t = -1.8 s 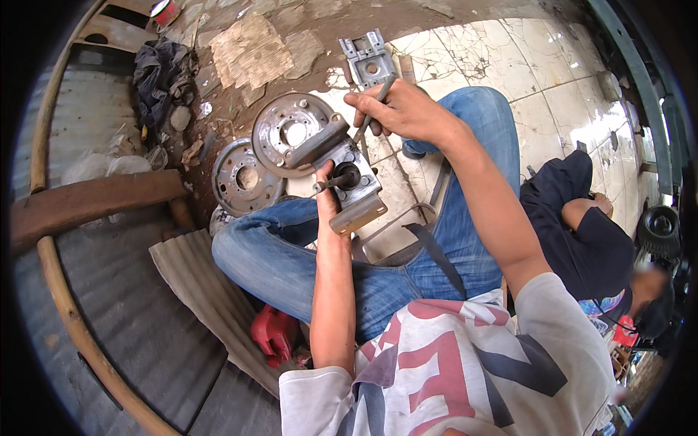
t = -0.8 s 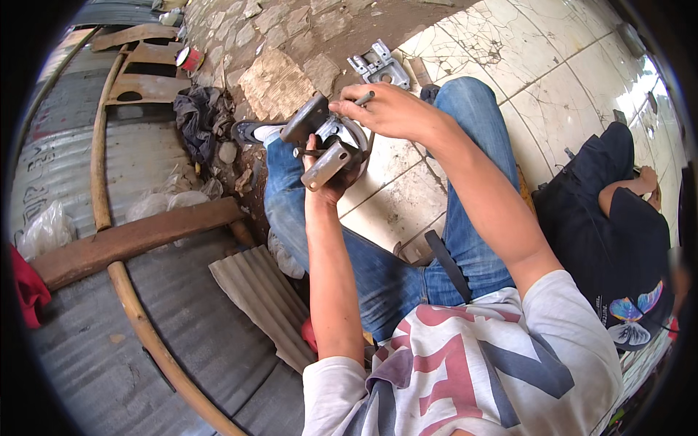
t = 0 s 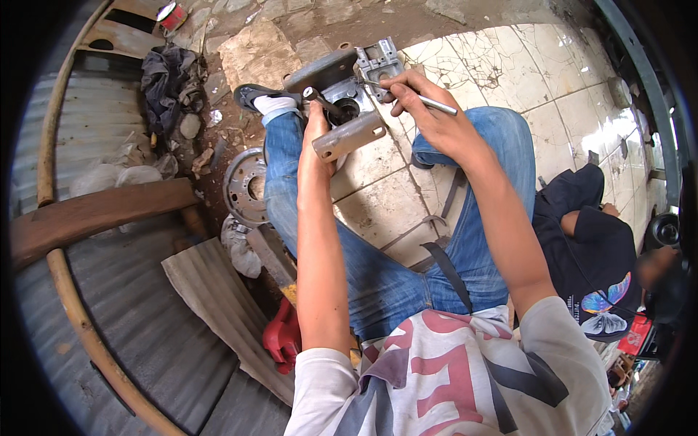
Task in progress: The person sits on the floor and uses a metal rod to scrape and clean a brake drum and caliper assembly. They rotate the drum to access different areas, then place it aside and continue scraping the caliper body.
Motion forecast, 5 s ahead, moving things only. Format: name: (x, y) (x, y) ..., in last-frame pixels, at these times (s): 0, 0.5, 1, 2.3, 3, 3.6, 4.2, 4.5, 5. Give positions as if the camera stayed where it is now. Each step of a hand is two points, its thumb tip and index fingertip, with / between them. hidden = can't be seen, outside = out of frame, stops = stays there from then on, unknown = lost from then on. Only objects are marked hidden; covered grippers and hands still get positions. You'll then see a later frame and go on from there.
metal brake assembly with U-shaped bracket: (341, 108) (372, 131) (382, 138) (361, 144) (355, 147) (356, 149) (361, 145) (362, 145) (365, 139)
thin metal rod tool with brush tip: (410, 96) (437, 127) (445, 135) (442, 161) (445, 154) (434, 164) (447, 153) (442, 153) (446, 136)
left hand: (308, 91)/(344, 103) (337, 105)/(350, 133) (349, 106)/(369, 126) (338, 107)/(361, 127) (335, 105)/(355, 124) (337, 108)/(360, 125) (340, 104)/(360, 121) (339, 106)/(361, 124) (341, 99)/(363, 119)
right hand: (396, 88)/(388, 91) (420, 114)/(408, 117) (430, 120)/(421, 125) (438, 171)/(422, 159) (438, 160)/(418, 149) (436, 165)/(415, 156) (437, 152)/(420, 147) (438, 152)/(421, 150) (440, 136)/(424, 135)

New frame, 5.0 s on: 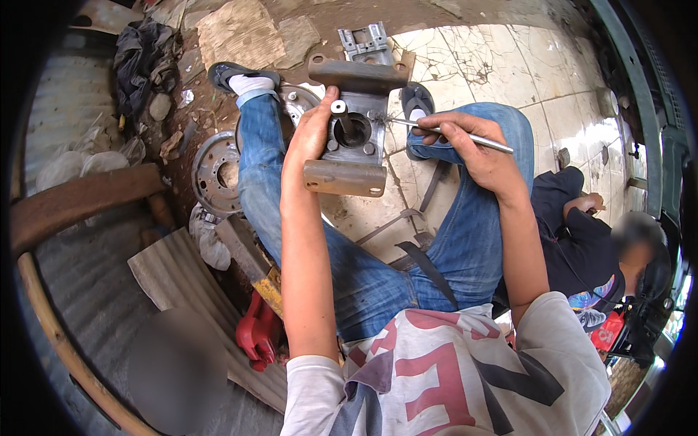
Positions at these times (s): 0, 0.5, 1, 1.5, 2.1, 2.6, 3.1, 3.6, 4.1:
metal brake assembly with U-shaped bracket: (351, 129) (352, 128) (352, 130) (362, 130) (359, 127) (360, 113) (384, 89) (395, 77) (365, 70)
thin metal rod tool with brush tip: (447, 133) (451, 129) (454, 127) (437, 134) (427, 130) (431, 127) (450, 118) (452, 122) (422, 119)
left hand: (329, 83)/(350, 106) (335, 84)/(351, 108) (333, 85)/(352, 106) (341, 89)/(360, 105) (297, 89)/(340, 82) (281, 112)/(317, 91) (417, 147)/(329, 108) (420, 108)/(335, 61) (382, 55)/(328, 39)
right hand: (441, 133)/(421, 129) (447, 124)/(425, 120) (446, 126)/(425, 122) (428, 137)/(414, 120) (417, 131)/(404, 116) (419, 125)/(408, 110) (434, 112)/(424, 97) (437, 113)/(427, 95) (413, 119)/(406, 96)

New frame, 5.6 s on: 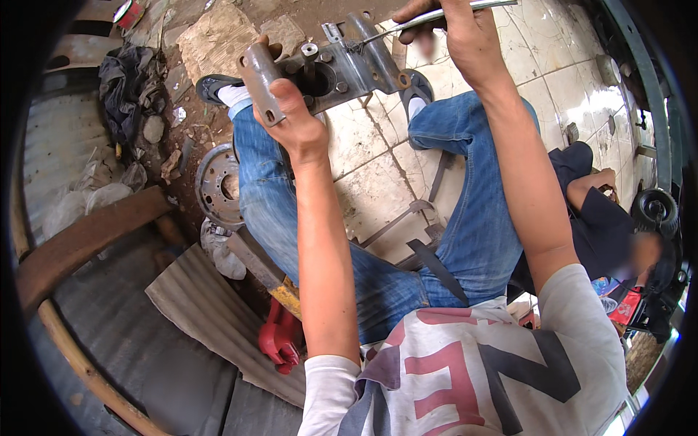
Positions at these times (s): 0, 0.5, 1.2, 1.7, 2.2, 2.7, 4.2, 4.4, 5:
metal brake assembly with U-shaped bracket: (320, 76) (325, 76) (354, 90) (364, 80) (364, 77) (384, 75) (356, 65) (373, 65) (372, 54)
thin metal rod tool with brush tip: (436, 16) (466, 12) (428, 13) (415, 12) (408, 16) (398, 33) (427, 56) (432, 54) (427, 46)
left hand: (274, 89)/(262, 43) (224, 104)/(256, 50) (285, 116)/(283, 57) (308, 94)/(295, 45) (341, 89)/(299, 36) (399, 64)/(354, 29) (344, 44)/(312, 24) (365, 42)/(324, 19) (369, 30)/(334, 17)
right hand: outside/(403, 18) outside outside outside/(377, 4) (394, 1)/(384, 7) (388, 27)/(391, 26) (408, 40)/(392, 42) (415, 40)/(398, 46) (409, 35)/(394, 37)

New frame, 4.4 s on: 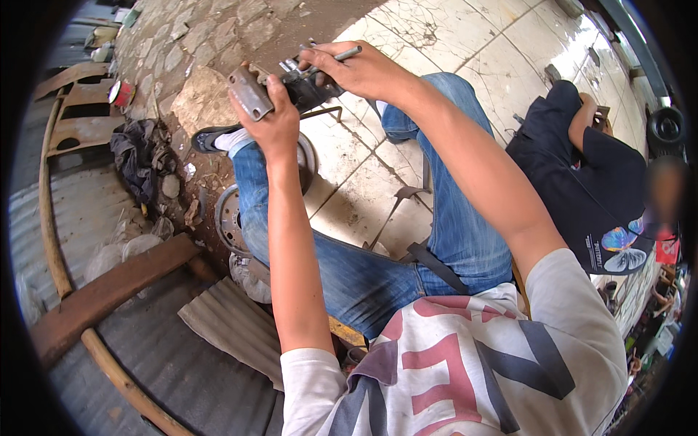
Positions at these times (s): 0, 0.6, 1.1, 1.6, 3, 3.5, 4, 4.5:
metal brake assembly with U-shaped bracket: (292, 90) (289, 82) (279, 96) (285, 93) (293, 92) (277, 96) (290, 108) (276, 102)
thin metal rod tool with brush tip: (330, 61) (325, 57) (311, 70) (318, 68) (356, 137) (354, 118) (330, 76) (471, 106)
left hand: (275, 77)/(245, 72) (276, 66)/(253, 66) (263, 79)/(238, 78) (269, 75)/(245, 69) (284, 78)/(253, 75) (272, 82)/(243, 81) (292, 97)/(257, 85) (253, 97)/(231, 83)
right hand: (304, 60)/(306, 67) (300, 57)/(302, 61) (293, 76)/(290, 73) (303, 71)/(302, 72) (336, 128)/(335, 119) (331, 112)/(328, 108) (311, 74)/(315, 84) (461, 87)/(448, 77)

